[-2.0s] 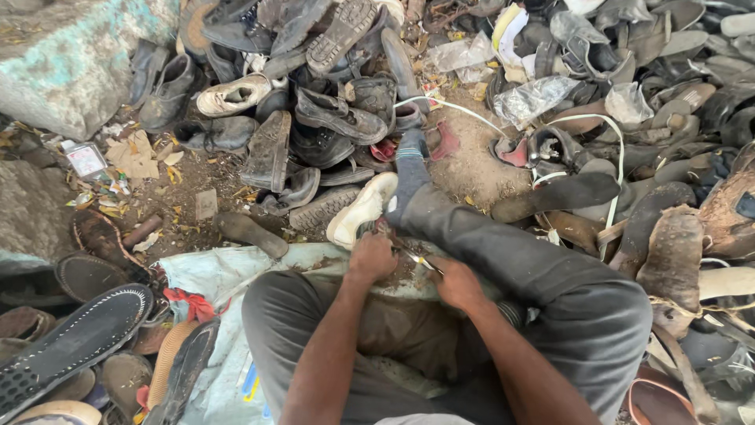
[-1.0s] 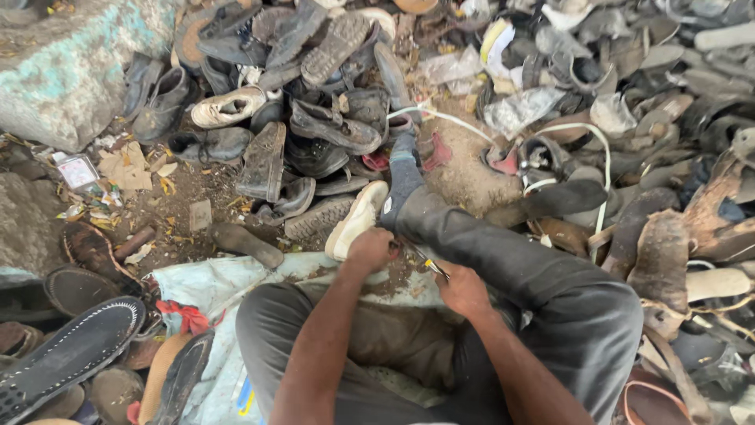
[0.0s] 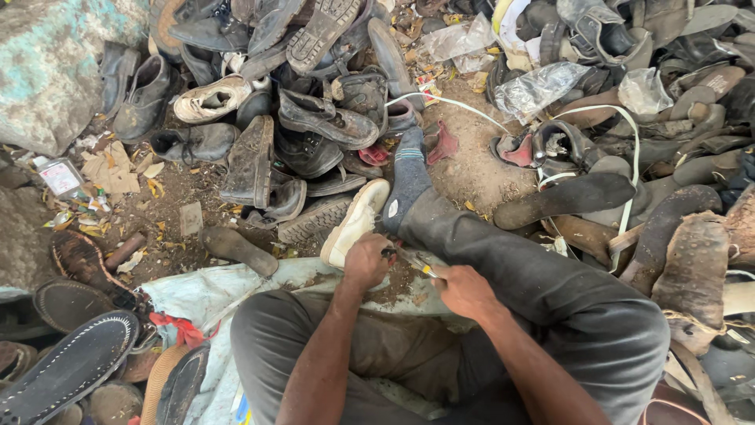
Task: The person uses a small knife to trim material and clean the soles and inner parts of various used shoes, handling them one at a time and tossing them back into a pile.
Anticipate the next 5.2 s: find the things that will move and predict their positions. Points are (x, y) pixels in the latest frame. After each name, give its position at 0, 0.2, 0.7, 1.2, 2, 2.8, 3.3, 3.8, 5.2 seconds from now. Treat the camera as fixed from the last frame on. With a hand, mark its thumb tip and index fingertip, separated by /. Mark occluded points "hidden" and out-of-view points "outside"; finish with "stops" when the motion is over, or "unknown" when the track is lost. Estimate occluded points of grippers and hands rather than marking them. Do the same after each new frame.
small knife with yellow-banded handle: (423, 268) (417, 268) (412, 293) (441, 284) (411, 254) (397, 265) (401, 309) (408, 287) (413, 257)
reddish scrap of shoe material: hidden hidden hidden hidden hidden hidden (357, 246) (720, 137) hidden
left hand: (391, 254)/(388, 250) (386, 253)/(390, 245) (385, 240)/(387, 232) (398, 249)/(383, 230) (386, 250)/(376, 249) (377, 249)/(370, 249) (356, 248)/(351, 253) (552, 259)/(523, 195) (317, 275)/(298, 252)
right hand: (435, 278)/(430, 271) (427, 280)/(424, 274) (425, 302)/(419, 290) (447, 297)/(445, 283) (418, 265)/(419, 261) (404, 281)/(401, 265) (412, 321)/(409, 306) (418, 303)/(418, 287) (420, 278)/(423, 261)

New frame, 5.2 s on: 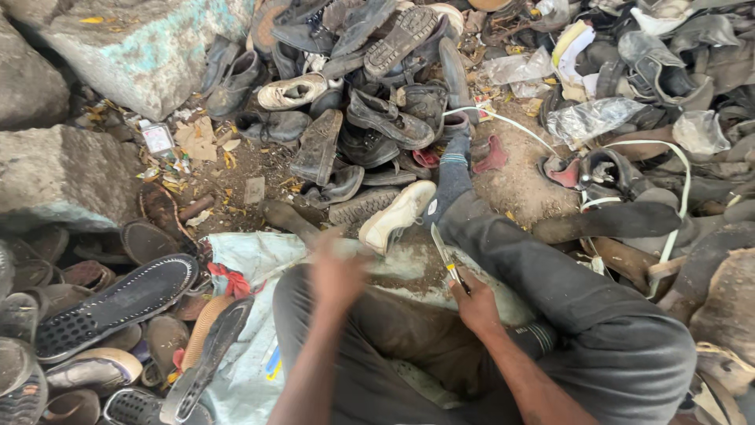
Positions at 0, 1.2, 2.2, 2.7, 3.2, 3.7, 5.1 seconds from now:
small knife with yellow-banded handle: (448, 262) (458, 264) (440, 261) (431, 259) (433, 264) (444, 279) (437, 283)
cream-white sneaker: (396, 216) (425, 234) (418, 237) (422, 245) (425, 244) (426, 244) (424, 237)
left hand: (359, 259)/(346, 234) (407, 236)/(400, 237) (408, 236)/(398, 249) (409, 244)/(402, 251) (409, 242)/(405, 250) (408, 245)/(405, 248) (412, 262)/(408, 256)
right hand: (453, 282)/(457, 267) (464, 288)/(467, 278) (434, 257)/(436, 257) (443, 278)/(444, 275) (449, 286)/(449, 278) (459, 298)/(457, 275) (452, 309)/(446, 279)

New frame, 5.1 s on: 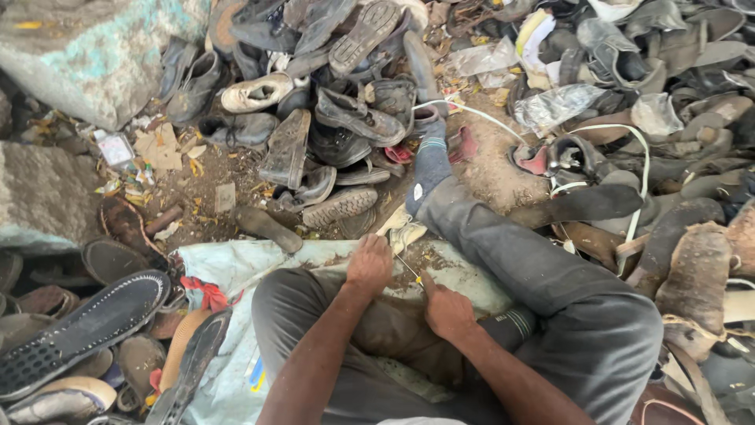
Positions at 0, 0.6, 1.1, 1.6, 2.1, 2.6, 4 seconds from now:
small knife with yellow-banded handle: (416, 277) (406, 257) (413, 263) (413, 275) (426, 294) (425, 294) (405, 286)
left hand: (390, 258)/(386, 252) (381, 229)/(376, 233) (392, 240)/(389, 246) (391, 242)/(388, 245) (399, 255)/(394, 253) (402, 243)/(396, 253) (404, 250)/(397, 254)
right hand: (433, 302)/(425, 272) (421, 282)/(421, 275) (419, 280)/(426, 268) (413, 285)/(415, 277) (431, 311)/(435, 303) (429, 306)/(430, 295) (400, 300)/(405, 303)

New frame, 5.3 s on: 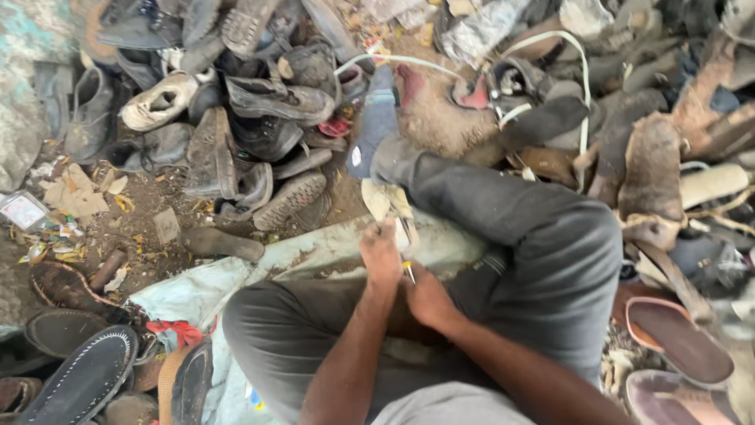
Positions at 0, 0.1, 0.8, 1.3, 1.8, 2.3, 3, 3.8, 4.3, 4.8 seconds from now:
small knife with yellow-banded handle: (407, 267) (404, 274) (414, 276) (420, 281) (426, 232) (421, 230) (414, 243) (411, 246) (406, 256) (402, 224)
cream-white sneaker: (388, 213) (389, 212) (390, 214) (377, 217) (356, 208) (356, 207) (357, 211) (355, 210) (356, 210) (347, 223)
left hand: (390, 220)/(395, 231) (383, 218)/(390, 225) (394, 240)/(401, 225) (393, 263)/(391, 257) (406, 215)/(396, 215) (405, 205)/(398, 210) (408, 212)/(392, 220) (401, 208)/(387, 219) (403, 210)/(393, 208) (379, 198)/(371, 195)
right hand: (401, 280)/(401, 272) (403, 288)/(405, 281) (413, 293)/(414, 278) (423, 296)/(425, 295) (432, 244)/(432, 233) (422, 243)/(424, 241) (415, 245)/(415, 256) (408, 251)/(411, 258) (402, 259)/(400, 268) (406, 231)/(407, 230)

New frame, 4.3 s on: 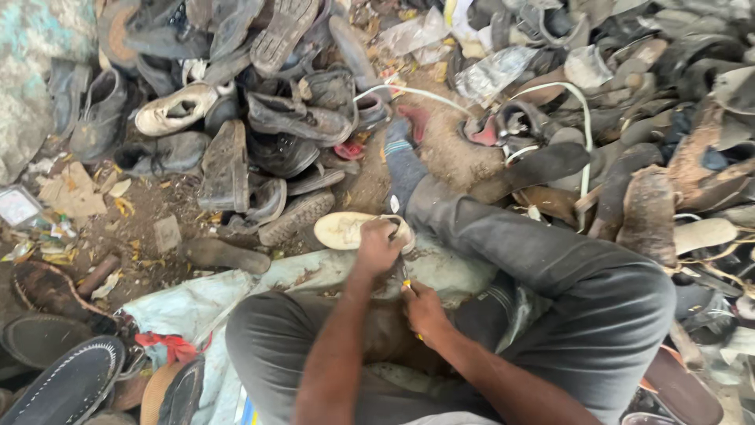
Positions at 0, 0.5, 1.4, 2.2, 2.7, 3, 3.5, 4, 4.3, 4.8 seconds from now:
small knife with yellow-banded handle: (406, 282) (403, 250) (388, 253) (385, 275) (384, 286) (383, 310) (384, 301) (395, 275) (388, 269) (383, 265)
cream-white sneaker: (361, 233) (351, 245) (343, 252) (349, 253) (349, 252) (351, 251) (346, 244) (351, 240) (353, 244) (352, 248)
left hand: (408, 236)/(397, 234) (384, 223)/(376, 219) (370, 225)/(365, 236) (364, 224)/(355, 233) (362, 221)/(353, 235) (357, 219)/(356, 230) (371, 246)/(350, 222) (358, 219)/(339, 221) (354, 220)/(347, 224) (352, 224)/(344, 233)
right hand: (402, 285)/(399, 293) (407, 257)/(407, 256) (387, 261)/(389, 262) (388, 285)/(392, 285) (385, 293)/(387, 285) (387, 317)/(391, 319) (387, 311)/(388, 311) (398, 288)/(397, 286) (392, 279)/(394, 279) (382, 273)/(387, 274)

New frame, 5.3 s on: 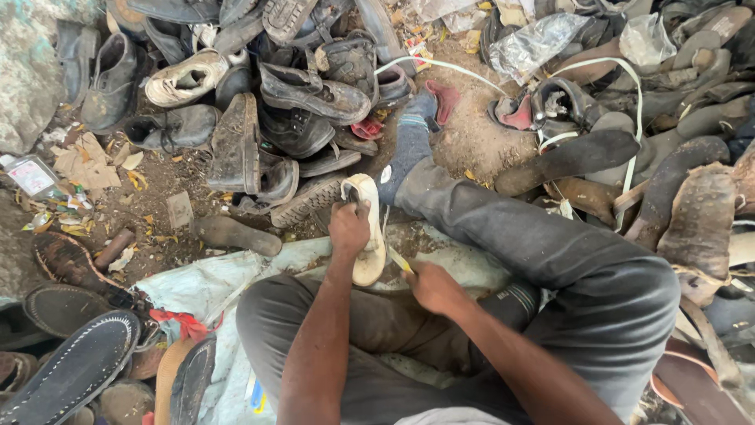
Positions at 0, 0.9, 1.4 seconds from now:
small knife with yellow-banded handle: (402, 263) (397, 297) (411, 284)
cream-white sneaker: (367, 229) (363, 225) (366, 204)
left hand: (368, 204)/(360, 212) (366, 196)/(359, 207) (396, 221)/(348, 202)
right hand: (405, 272)/(408, 273) (397, 309)/(402, 312) (409, 293)/(411, 287)

